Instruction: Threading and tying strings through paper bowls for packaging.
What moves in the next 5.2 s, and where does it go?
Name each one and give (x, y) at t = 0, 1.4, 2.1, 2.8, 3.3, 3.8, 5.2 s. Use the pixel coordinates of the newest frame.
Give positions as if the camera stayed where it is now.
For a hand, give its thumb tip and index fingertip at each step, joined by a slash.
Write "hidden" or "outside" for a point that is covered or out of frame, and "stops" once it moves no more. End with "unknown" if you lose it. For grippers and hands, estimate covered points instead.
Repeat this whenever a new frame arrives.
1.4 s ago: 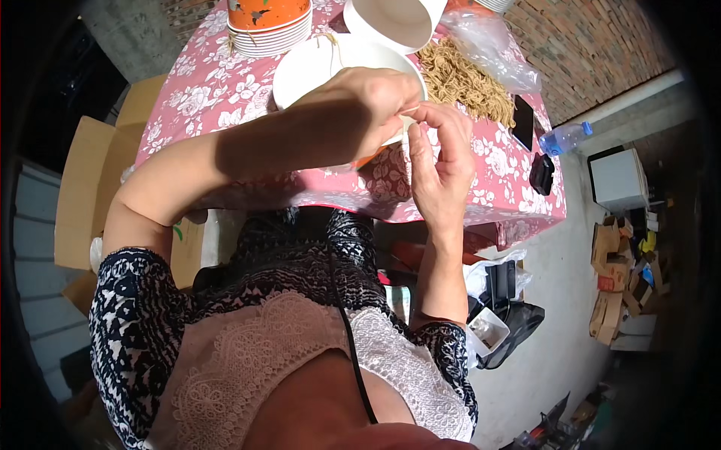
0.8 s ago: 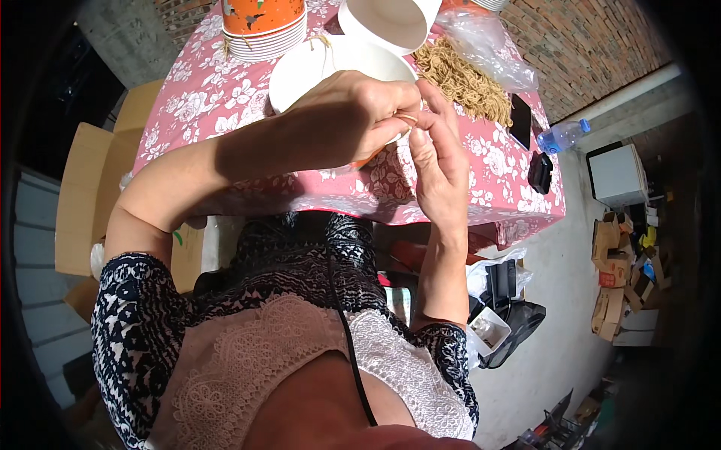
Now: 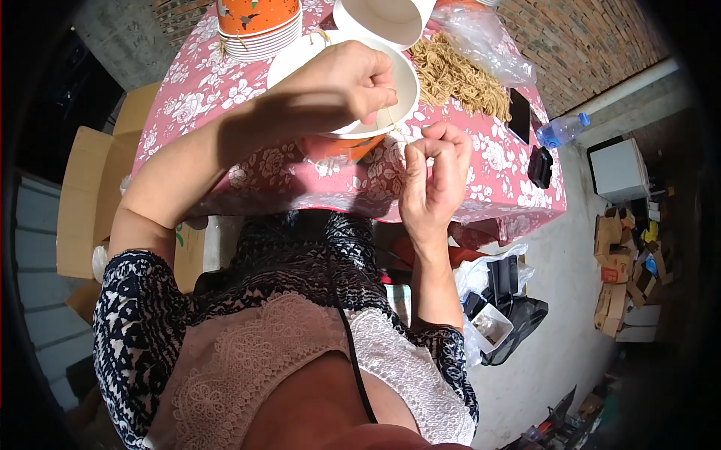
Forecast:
orange paper bowl with white inside: (344, 96) (344, 96) (344, 96) (344, 96) (363, 101) (210, 86) outside
piece of tan twine: (394, 124) (411, 133) (414, 133) (425, 142) (396, 86) (175, 144) hidden
left hand: (393, 99)/(375, 106) (395, 122)/(396, 118) (407, 135)/(417, 115) (382, 142)/(396, 142) (298, 82)/(282, 98) (179, 48)/(180, 40) outside
right hand: (409, 148)/(416, 149) (404, 139)/(413, 136) (419, 138)/(413, 134) (448, 132)/(440, 136) (465, 159)/(455, 151) (449, 146)/(441, 143) (425, 150)/(419, 148)

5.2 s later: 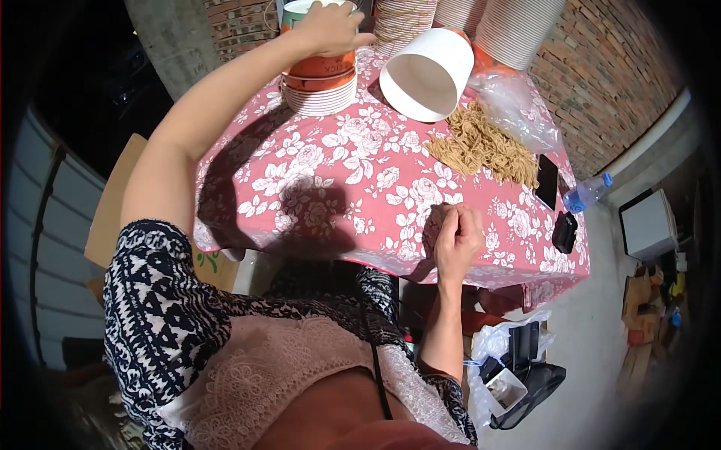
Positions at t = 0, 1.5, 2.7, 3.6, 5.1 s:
orange paper bowl with white inside: (320, 45) (316, 78) stops
orange paper bowl with white inside: (421, 83) (411, 111) (358, 139) (358, 139) (358, 164)
piece of tan twine: hidden hidden (481, 225) (394, 262) (390, 194)
left hand: (364, 37)/(356, 14) (375, 75)/(410, 63) (372, 252)/(370, 261) (312, 217)/(318, 213) (371, 181)/(388, 170)
right hand: (455, 212)/(450, 210) (451, 218)/(449, 216) (462, 261)/(468, 265) (378, 268)/(375, 268) (396, 199)/(389, 207)

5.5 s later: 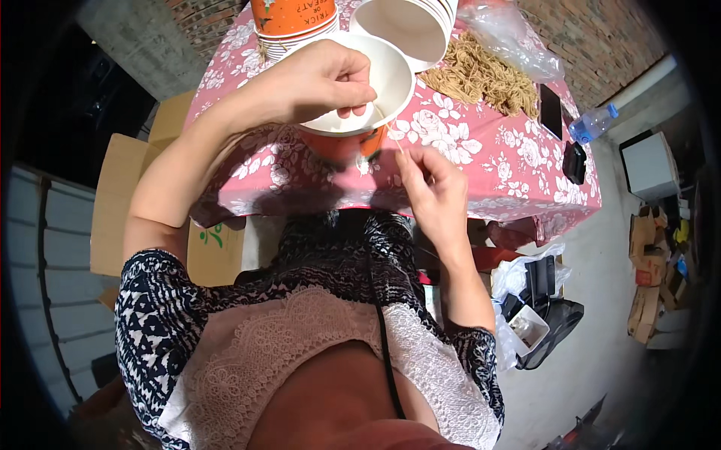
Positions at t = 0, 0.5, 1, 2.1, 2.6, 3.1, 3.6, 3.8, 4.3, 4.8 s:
piece of tan twine: (391, 130) (408, 135) (407, 108) (393, 127) (418, 138) (417, 144) (426, 146) (432, 137) hidden hidden
left hand: (371, 103)/(356, 109) (396, 107)/(386, 111) (394, 106)/(391, 110) (362, 88)/(373, 83) (368, 115)/(397, 121) (386, 143)/(390, 146) outside outside (356, 15)/outside (381, 99)/(391, 95)
right hand: (398, 159)/(399, 163) (434, 150)/(430, 150) (393, 123)/(397, 108) (402, 127)/(401, 116) (424, 157)/(433, 109) (419, 150)/(421, 146) (416, 145)/(418, 136) (423, 136)/(436, 114) (366, 92)/(367, 15) (430, 136)/(434, 116)

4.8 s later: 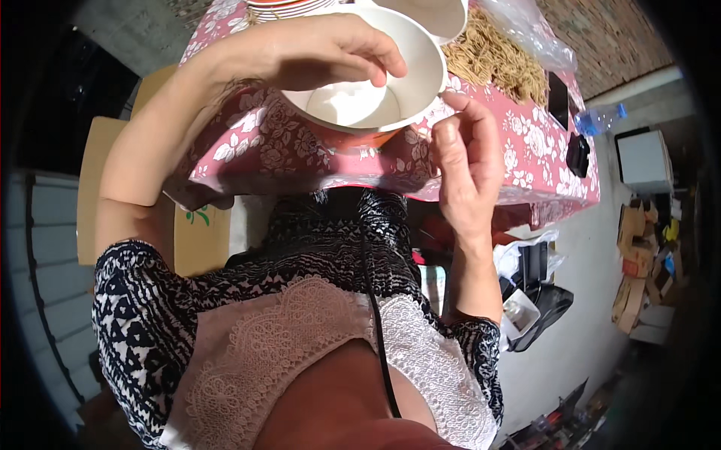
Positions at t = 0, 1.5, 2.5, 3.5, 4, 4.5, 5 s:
piece of tan twine: hidden (404, 114) (417, 137) (451, 106) (460, 97) (441, 108) (442, 91)
left hand: (388, 81)/(396, 75) (384, 106)/(391, 107) (431, 84)/(411, 96) (436, 122)/(429, 118) (443, 122)/(429, 121) (435, 116)/(424, 109) (422, 102)/(423, 97)
right hand: (440, 126)/(445, 103) (418, 142)/(413, 138) (428, 180)/(426, 173) (475, 121)/(472, 109) (458, 132)/(466, 109) (441, 135)/(446, 128) (448, 113)/(449, 92)

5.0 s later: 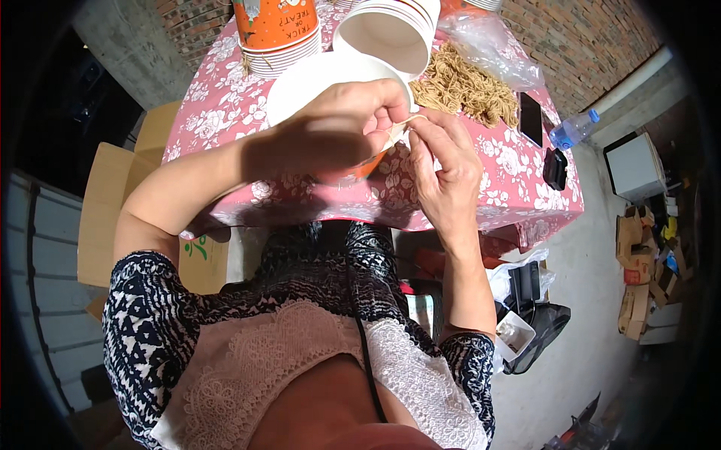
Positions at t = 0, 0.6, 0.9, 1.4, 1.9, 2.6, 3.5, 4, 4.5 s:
orange paper bowl with white inside: (340, 110) (340, 110) (340, 110) (340, 110) (340, 110) (340, 110) (340, 110) (323, 93) (326, 84)
piece of tan twine: (406, 121) (404, 111) (399, 118) (396, 119) (386, 118) (395, 126) (378, 121) (456, 180) (366, 65)
left hand: (388, 132)/(389, 128) (383, 116)/(387, 115) (380, 118)/(385, 116) (386, 111)/(381, 112) (372, 101)/(367, 99) (386, 120)/(378, 113) (354, 85)/(350, 93) (253, 89)/(263, 80) (350, 120)/(363, 97)
right hand: (413, 140)/(411, 121) (411, 124)/(400, 104) (400, 126)/(393, 110) (406, 132)/(407, 125) (397, 145)/(402, 134) (399, 120)/(385, 127) (418, 178)/(417, 175) (467, 200)/(457, 198) (434, 148)/(411, 153)

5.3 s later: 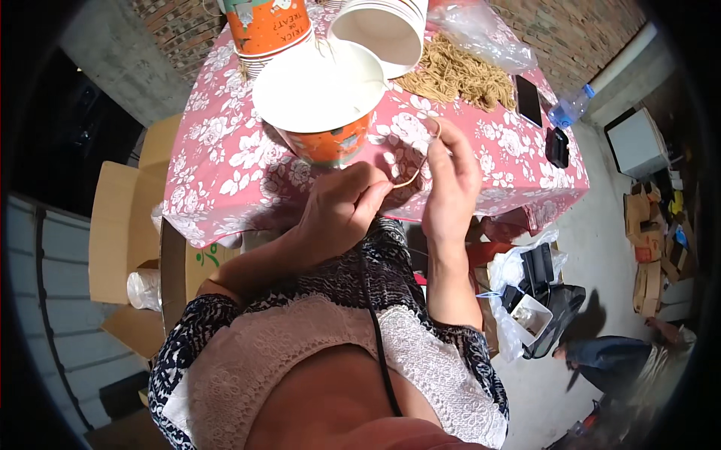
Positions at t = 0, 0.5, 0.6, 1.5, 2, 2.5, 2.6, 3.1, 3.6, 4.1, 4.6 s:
orange paper bowl with white inside: (320, 99) (320, 99) (320, 99) (339, 85) (331, 84) (333, 85) (330, 86) (328, 95) (331, 96) (341, 97) (341, 97)
piece of tan twine: (415, 169) (368, 189) (373, 86) (378, 66) (373, 64) (375, 62) (371, 62) (368, 62) (367, 65) (385, 61) (399, 86)
left hand: (380, 187)/(378, 191) (331, 174)/(326, 175) (308, 149)/(303, 133) (348, 126)/(336, 121) (347, 121)/(337, 119) (338, 128)/(352, 114) (339, 127)/(349, 113) (341, 115)/(337, 120) (349, 117)/(334, 118) (347, 88)/(350, 82) (380, 101)/(370, 105)
right hand: (447, 140)/(448, 121) (382, 191)/(380, 183) (398, 179)/(392, 172) (376, 114)/(376, 106) (361, 121)/(370, 106) (364, 124)/(376, 107) (364, 125)/(376, 108) (365, 121)/(376, 104) (362, 121)/(374, 104) (415, 111)/(425, 74) (392, 123)/(393, 122)

